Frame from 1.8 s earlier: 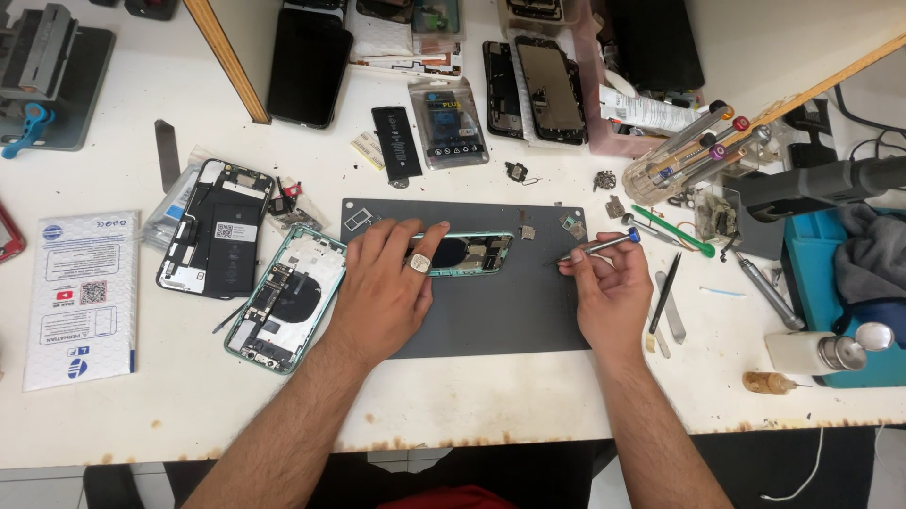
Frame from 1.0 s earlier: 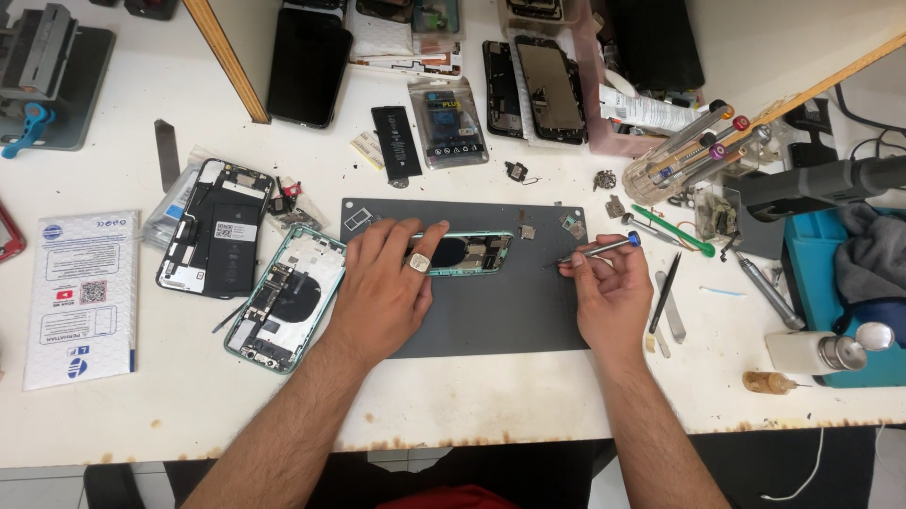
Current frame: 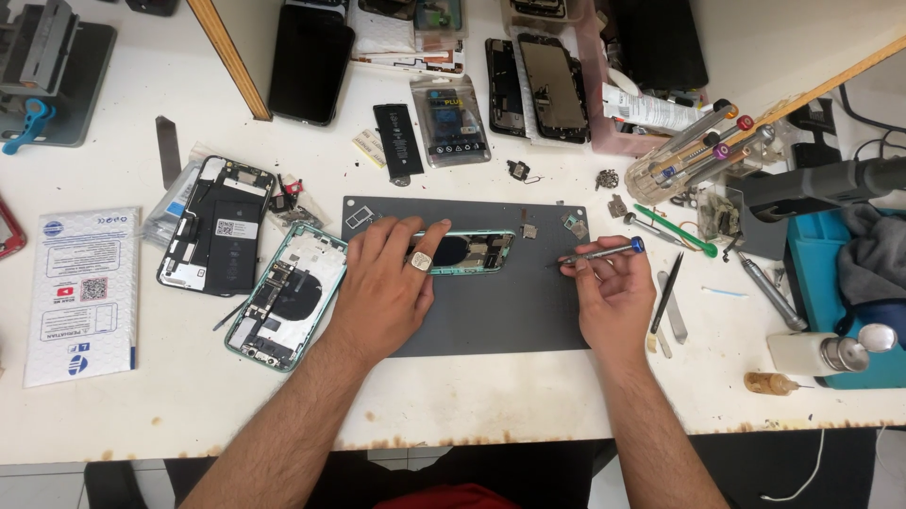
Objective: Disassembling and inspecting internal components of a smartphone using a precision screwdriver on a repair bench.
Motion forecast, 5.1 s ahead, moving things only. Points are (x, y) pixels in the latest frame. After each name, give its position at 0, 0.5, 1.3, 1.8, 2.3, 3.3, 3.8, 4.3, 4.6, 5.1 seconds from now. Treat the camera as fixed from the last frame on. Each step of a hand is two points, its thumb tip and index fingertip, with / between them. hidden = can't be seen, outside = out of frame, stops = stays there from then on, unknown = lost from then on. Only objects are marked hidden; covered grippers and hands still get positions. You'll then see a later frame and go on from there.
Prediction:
mint green phone housing: (447, 252) (449, 251) (449, 251) (455, 245) (461, 237) (470, 236) stops
blue-capped precision screwdriver: (603, 252) (603, 254) (603, 254) (584, 241) (535, 226) (520, 233) (519, 233) (516, 231) stops
left hand: (420, 277)/(445, 223) (420, 277)/(445, 224) (421, 277)/(445, 222) (429, 267)/(450, 211) (438, 259)/(462, 204) (467, 259)/(469, 211) (469, 255)/(471, 210) (466, 248)/(470, 210) stops
right hand: (582, 264)/(598, 242) (581, 266)/(596, 244) (584, 267)/(598, 245) (562, 256)/(581, 223) (520, 247)/(568, 190) (513, 249)/(541, 209) (512, 246)/(539, 209) (511, 246)/(536, 206) (507, 244)/(529, 204) (502, 241)/(527, 199)

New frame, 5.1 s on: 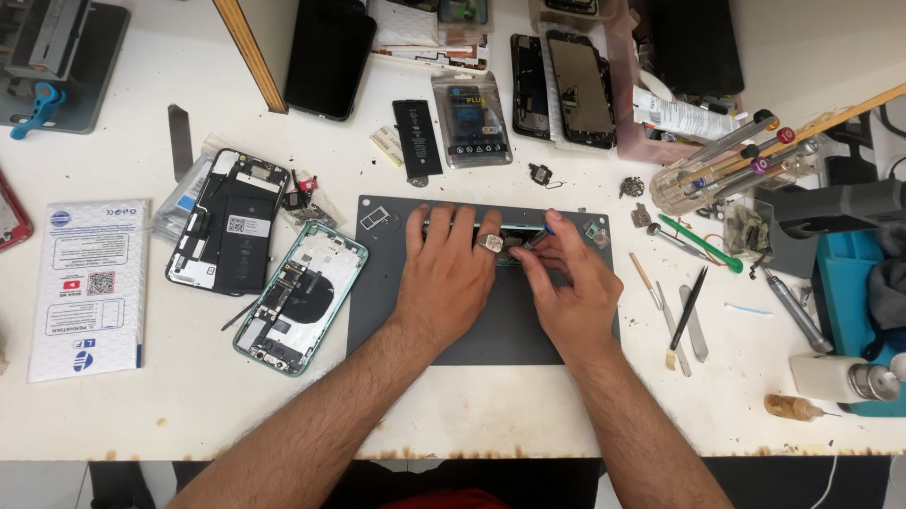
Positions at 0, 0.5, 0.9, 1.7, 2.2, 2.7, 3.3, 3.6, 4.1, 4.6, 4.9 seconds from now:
blue-capped precision screwdriver: (534, 239) (536, 239) (534, 239) (536, 239) (539, 238) (538, 238) (534, 236) (537, 239) (538, 238) (624, 248) (614, 261)
right hand: (524, 250)/(554, 209) (529, 252)/(552, 211) (536, 248)/(553, 210) (543, 237)/(557, 204) (536, 237)/(559, 205) (539, 235)/(557, 204) (539, 232)/(550, 203) (532, 236)/(552, 209) (532, 237)/(554, 209) (623, 251)/(661, 224) (599, 273)/(647, 233)

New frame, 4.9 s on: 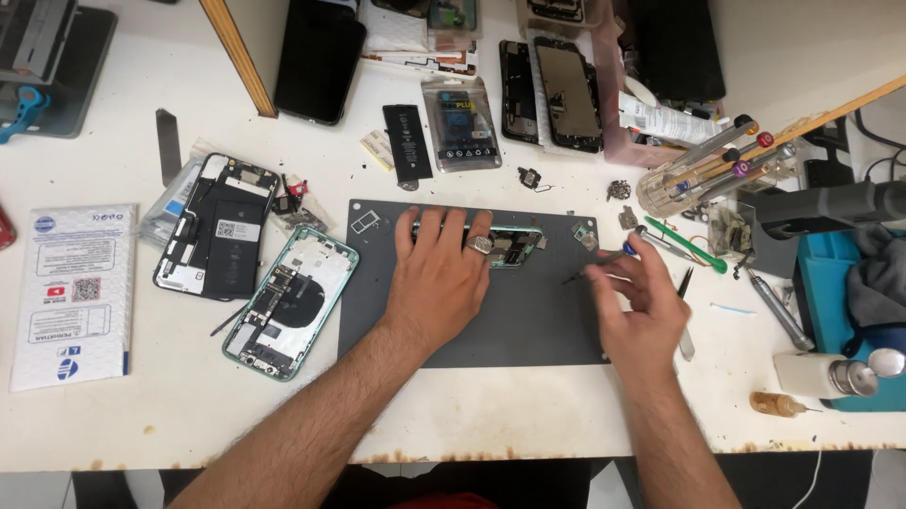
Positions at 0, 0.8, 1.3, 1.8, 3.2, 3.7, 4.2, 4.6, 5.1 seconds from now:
blue-capped precision screwdriver: (602, 262) (570, 268) (603, 254) (607, 252) (598, 250) (520, 241) (515, 243) stops
left hand: (480, 263)/(484, 217) (467, 267)/(485, 212) (460, 264)/(485, 210) (460, 264)/(486, 210) (452, 259)/(481, 210) (450, 254)/(469, 236) (453, 256)/(465, 245) stops
right hand: (587, 274)/(633, 234) (549, 293)/(598, 241) (579, 270)/(645, 226) (582, 267)/(649, 225) (566, 268)/(636, 219) (509, 257)/(544, 215) (502, 256)/(535, 216) (501, 255)/(533, 215) (498, 255)/(528, 216)

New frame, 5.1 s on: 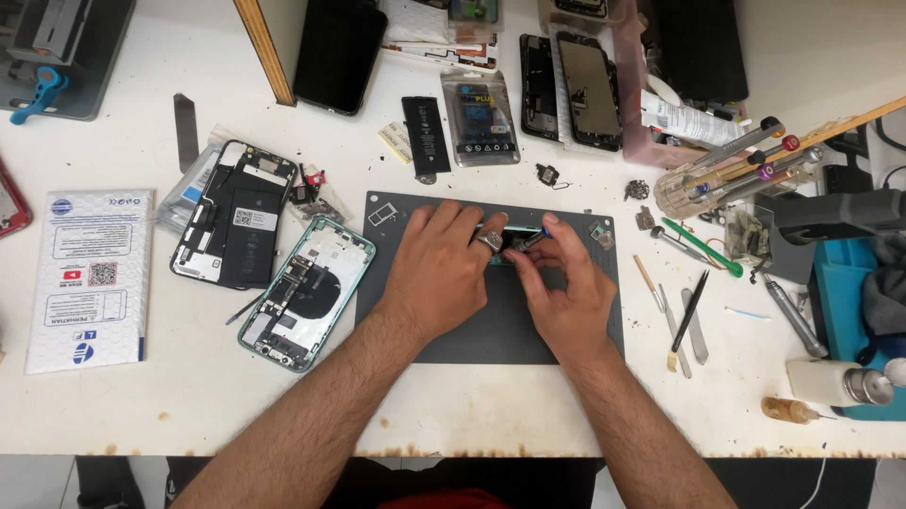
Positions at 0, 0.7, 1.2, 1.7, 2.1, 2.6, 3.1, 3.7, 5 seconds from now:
blue-capped precision screwdriver: (531, 240) (534, 239) (533, 239) (532, 240) (538, 241) (538, 236) (536, 239) (555, 239) (553, 240)
left hand: (473, 251)/(483, 244) (473, 254)/(482, 247) (473, 253)/(482, 248) (473, 252)/(485, 244) (471, 251)/(495, 225) stops
right hand: (518, 252)/(551, 214) (527, 251)/(553, 212) (528, 251)/(549, 216) (538, 244)/(549, 213) (546, 241)/(559, 212) (543, 242)/(557, 207) (538, 243)/(549, 213) (558, 242)/(575, 214) (557, 239)/(571, 212)

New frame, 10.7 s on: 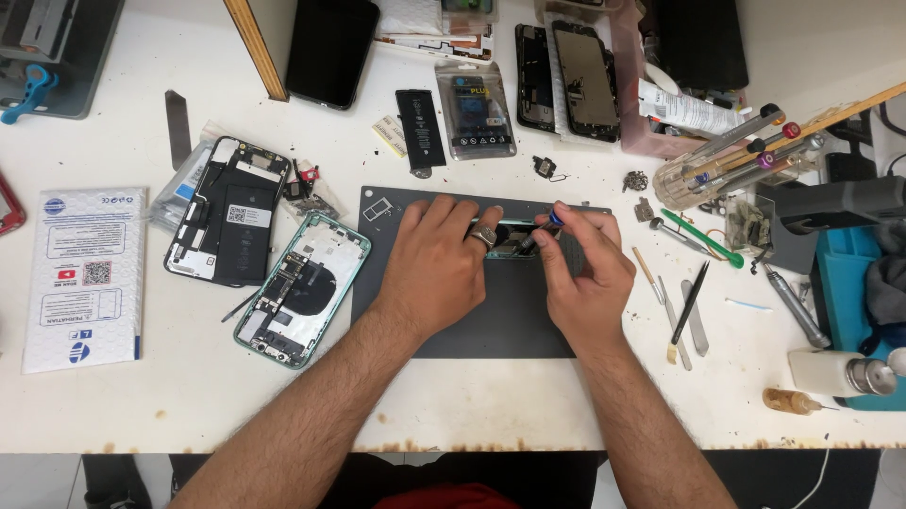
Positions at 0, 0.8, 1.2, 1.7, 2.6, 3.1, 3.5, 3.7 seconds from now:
mint green phone housing: (488, 238) (491, 236) (488, 240) (496, 263) (468, 208) (451, 167) stops
blue-capped precision screwdriver: (539, 230) (596, 243) (583, 253) (585, 266) (539, 215) (515, 162) (514, 165) (510, 168)
left hand: (473, 245)/(492, 219) (468, 248)/(486, 220) (464, 233)/(469, 177) (471, 270)/(458, 210) (420, 245)/(416, 167) (409, 202)/(399, 123) (418, 203)/(396, 129) (410, 205)/(392, 121)
right hand: (539, 231)/(551, 204) (570, 238)/(566, 208) (559, 232)/(550, 225) (571, 257)/(559, 261) (507, 260)/(516, 177) (493, 211)/(496, 134) (487, 210)/(495, 139) (483, 211)/(496, 142)

